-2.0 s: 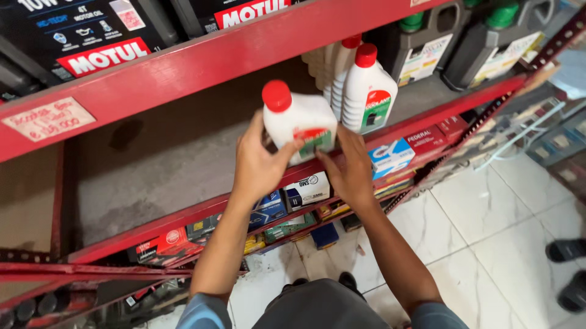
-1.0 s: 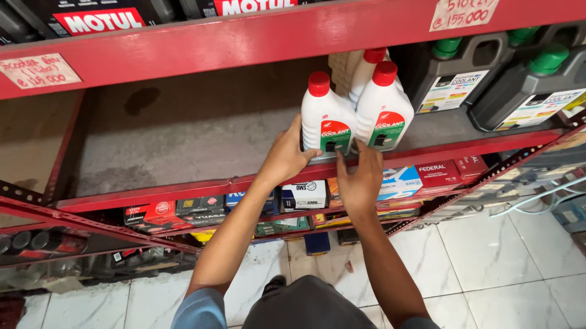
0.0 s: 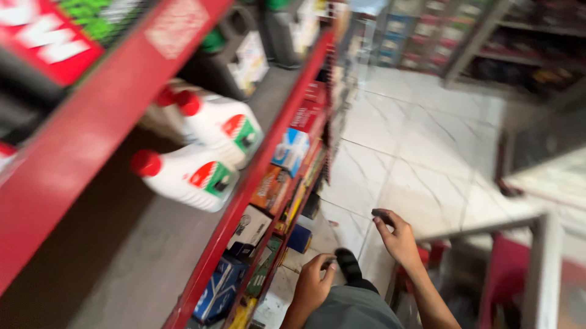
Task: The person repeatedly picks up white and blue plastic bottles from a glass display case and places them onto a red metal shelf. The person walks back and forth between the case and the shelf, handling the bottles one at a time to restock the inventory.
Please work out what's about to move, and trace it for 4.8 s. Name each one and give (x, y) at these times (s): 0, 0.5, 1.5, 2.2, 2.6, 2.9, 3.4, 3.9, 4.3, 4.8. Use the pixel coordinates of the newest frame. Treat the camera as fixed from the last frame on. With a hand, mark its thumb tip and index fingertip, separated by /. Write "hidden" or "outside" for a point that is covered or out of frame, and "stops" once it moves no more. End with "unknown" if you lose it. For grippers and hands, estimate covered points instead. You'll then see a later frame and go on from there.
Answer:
blue Shell Advance oil bottle: hidden outside outside outside outside (344, 268) (216, 248) (115, 241) (127, 239) hidden
left hand: (334, 265)/(334, 258) (359, 285)/(360, 278) outside outside outside/(398, 296) (342, 264)/(333, 233) (227, 270)/(165, 245) (123, 268)/(57, 246) (135, 263)/(116, 242) (121, 238)/(101, 228)
right hand: (375, 218)/(375, 209) outside outside outside (422, 301)/(430, 282) (358, 256)/(363, 224) (245, 257)/(222, 203) (154, 241)/(126, 197) (162, 235)/(138, 195) (143, 231)/(121, 201)

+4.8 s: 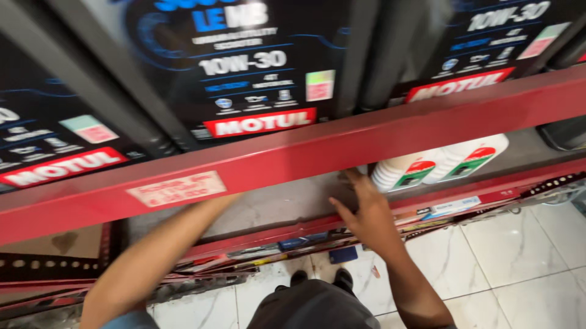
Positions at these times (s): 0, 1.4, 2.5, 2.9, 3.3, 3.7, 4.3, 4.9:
left hand: (310, 188)/(297, 166) (264, 107)/(240, 89) (364, 225)/(351, 189) (388, 252)/(389, 237) outside outside outside outside
right hand: (335, 200)/(345, 166) (329, 199)/(334, 170) (400, 246)/(402, 237) outside outside outside outside outside

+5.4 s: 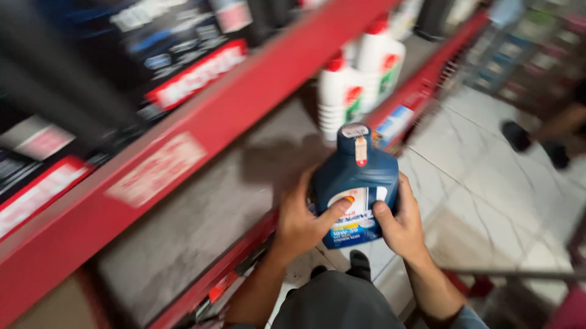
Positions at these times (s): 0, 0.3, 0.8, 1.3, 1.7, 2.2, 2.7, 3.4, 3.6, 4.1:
blue Shell Advance oil bottle: (354, 190) (309, 149) (288, 119) (275, 112) hidden hidden hidden hidden hidden hidden
left hand: (348, 201)/(331, 167) (307, 158)/(277, 127) (288, 135)/(257, 105) (262, 114)/(245, 98) (216, 90)/(193, 77) (219, 87)/(194, 72) (238, 83)/(212, 67) (236, 81)/(206, 67) (256, 94)/(228, 79) (416, 210)/(417, 202)
right hand: (375, 202)/(382, 170) (329, 148)/(328, 114) (303, 122)/(299, 92) (301, 126)/(302, 87) (299, 126)/(299, 91) (301, 129)/(300, 96) (305, 135)/(298, 105) (334, 121)/(330, 105) (388, 103)/(385, 94) (438, 180)/(436, 173)

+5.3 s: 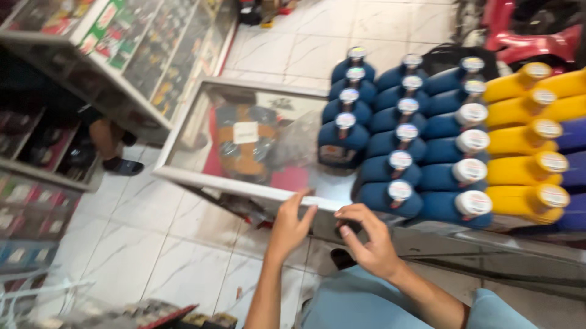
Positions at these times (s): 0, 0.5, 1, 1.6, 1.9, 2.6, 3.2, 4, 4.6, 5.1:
blue Shell Advance oil bottle: (342, 143) (347, 131) (327, 159) (267, 225) (241, 277) outside outside outside outside outside
left hand: (314, 206)/(310, 190) (362, 135)/(346, 104) (327, 180)/(312, 159) (267, 238)/(257, 222) (235, 292)/(224, 282) outside outside outside outside outside
right hand: (344, 228)/(340, 219) (363, 235)/(358, 224) (338, 248)/(331, 237) (294, 234)/(292, 208) (251, 273)/(244, 254) outside outside outside outside outside

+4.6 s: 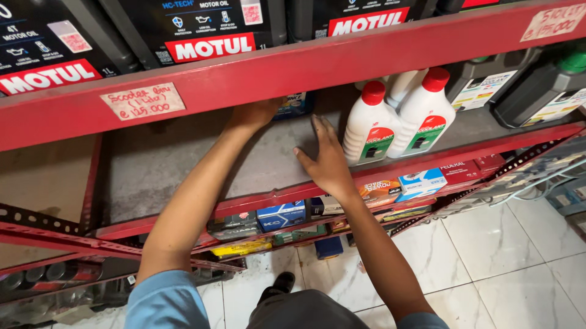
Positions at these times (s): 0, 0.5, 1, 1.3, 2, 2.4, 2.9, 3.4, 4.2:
blue Shell Advance oil bottle: (290, 105) (289, 101) (289, 96) (313, 129) stops
left hand: (286, 94)/(284, 82) (291, 101)/(283, 80) (286, 107)/(276, 81) (325, 234)/(334, 200) outside/(352, 324) outside outside outside outside
right hand: (296, 150)/(316, 115) (285, 100)/(315, 69) (281, 107)/(318, 75) (353, 268)/(344, 234) outside outside outside outside outside

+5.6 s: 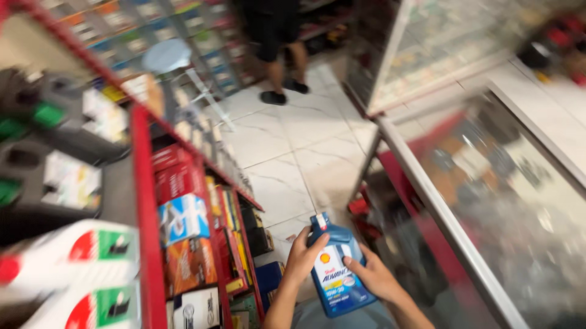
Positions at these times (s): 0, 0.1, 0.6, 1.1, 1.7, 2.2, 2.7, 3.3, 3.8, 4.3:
blue Shell Advance oil bottle: (339, 269) (328, 266) (299, 260) (252, 306) outside outside outside outside outside outside
left hand: (328, 237)/(327, 231) (313, 240)/(309, 232) (291, 262)/(278, 255) (245, 327)/outside outside outside outside outside outside outside
right hand: (344, 259)/(341, 247) (334, 255)/(330, 246) (300, 247)/(290, 236) (258, 288)/(229, 283) outside outside/(51, 324) outside/(72, 318) outside/(59, 327) outside/(53, 313) (226, 301)/(202, 302)

